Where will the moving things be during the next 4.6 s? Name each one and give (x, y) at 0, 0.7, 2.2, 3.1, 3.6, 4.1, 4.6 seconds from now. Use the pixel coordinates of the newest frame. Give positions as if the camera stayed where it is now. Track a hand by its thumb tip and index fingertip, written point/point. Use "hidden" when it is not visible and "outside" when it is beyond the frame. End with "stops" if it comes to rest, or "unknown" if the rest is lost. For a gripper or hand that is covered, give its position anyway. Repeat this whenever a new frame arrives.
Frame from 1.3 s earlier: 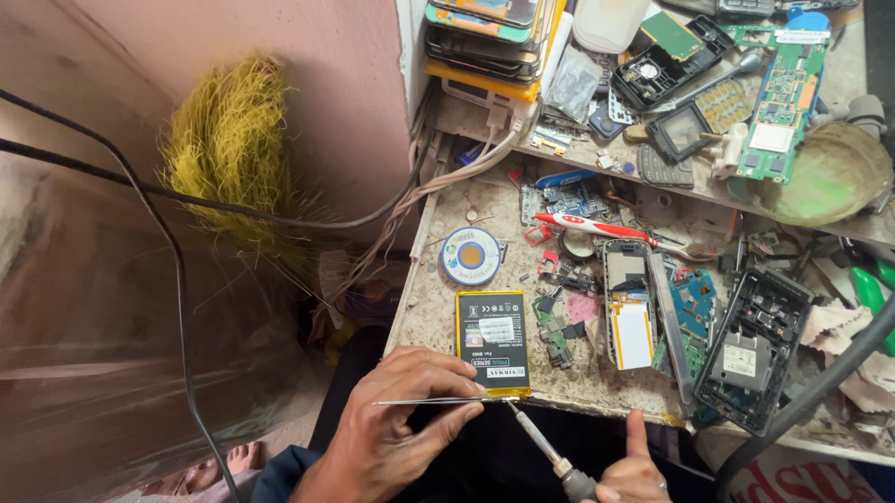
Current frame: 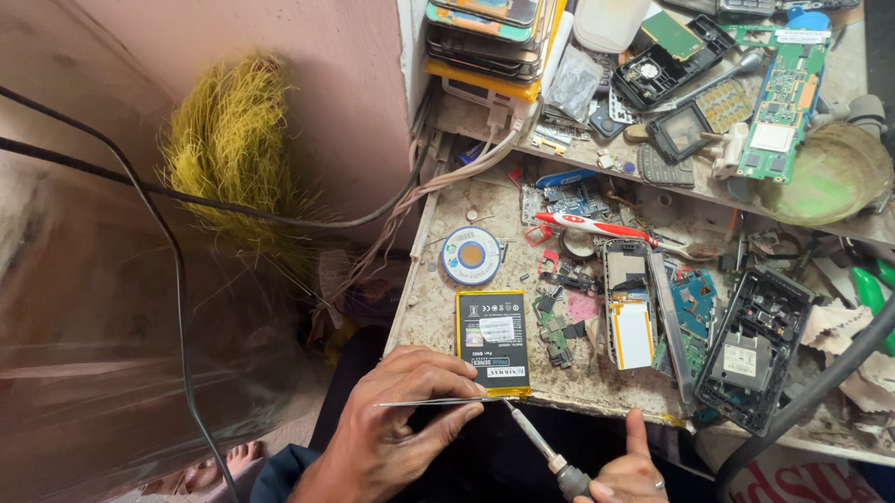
soldering iron: (557, 462) (559, 460) (607, 456) (636, 447) (641, 449) (661, 464) (647, 469)
right hand: (581, 485)/(600, 473) (589, 486)/(605, 470) (635, 494)/(653, 484) (685, 467)/(679, 462) (693, 467)/(687, 467) (680, 482)/(685, 464) (678, 500)/(689, 483)

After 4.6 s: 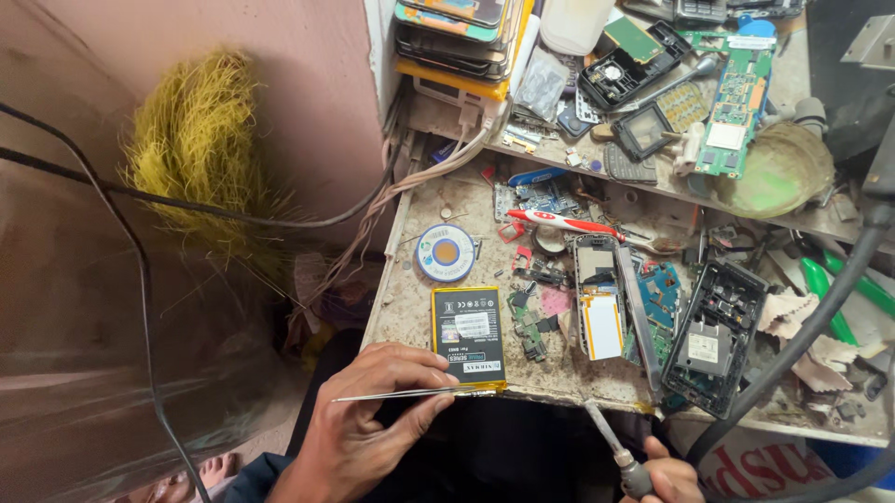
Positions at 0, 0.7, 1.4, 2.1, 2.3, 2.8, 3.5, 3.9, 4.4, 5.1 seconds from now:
soldering iron: (624, 458) (625, 433) (629, 433) (628, 431) (628, 429) (628, 430) (625, 430) (624, 430) (623, 429) (619, 436)
right hand: (653, 486)/(663, 469) (671, 455)/(661, 450) (677, 454)/(665, 454) (677, 450)/(663, 449) (677, 448)/(663, 445) (677, 450)/(663, 448) (674, 448)/(661, 444) (674, 447)/(661, 446) (672, 447)/(661, 439) (674, 455)/(660, 451)

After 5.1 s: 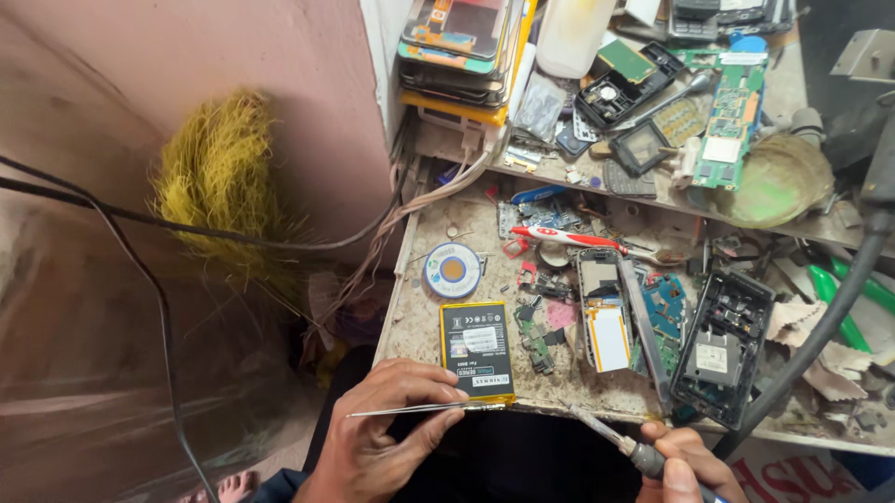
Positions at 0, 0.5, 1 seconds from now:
soldering iron: (626, 446) (597, 453) (596, 459)
metal tweezers: (415, 408) (402, 406) (353, 446)
left hand: (457, 419)/(450, 400) (451, 415)/(443, 395) (407, 444)/(390, 431)
right hand: (683, 465)/(668, 461) (648, 470)/(641, 456) (638, 474)/(645, 447)

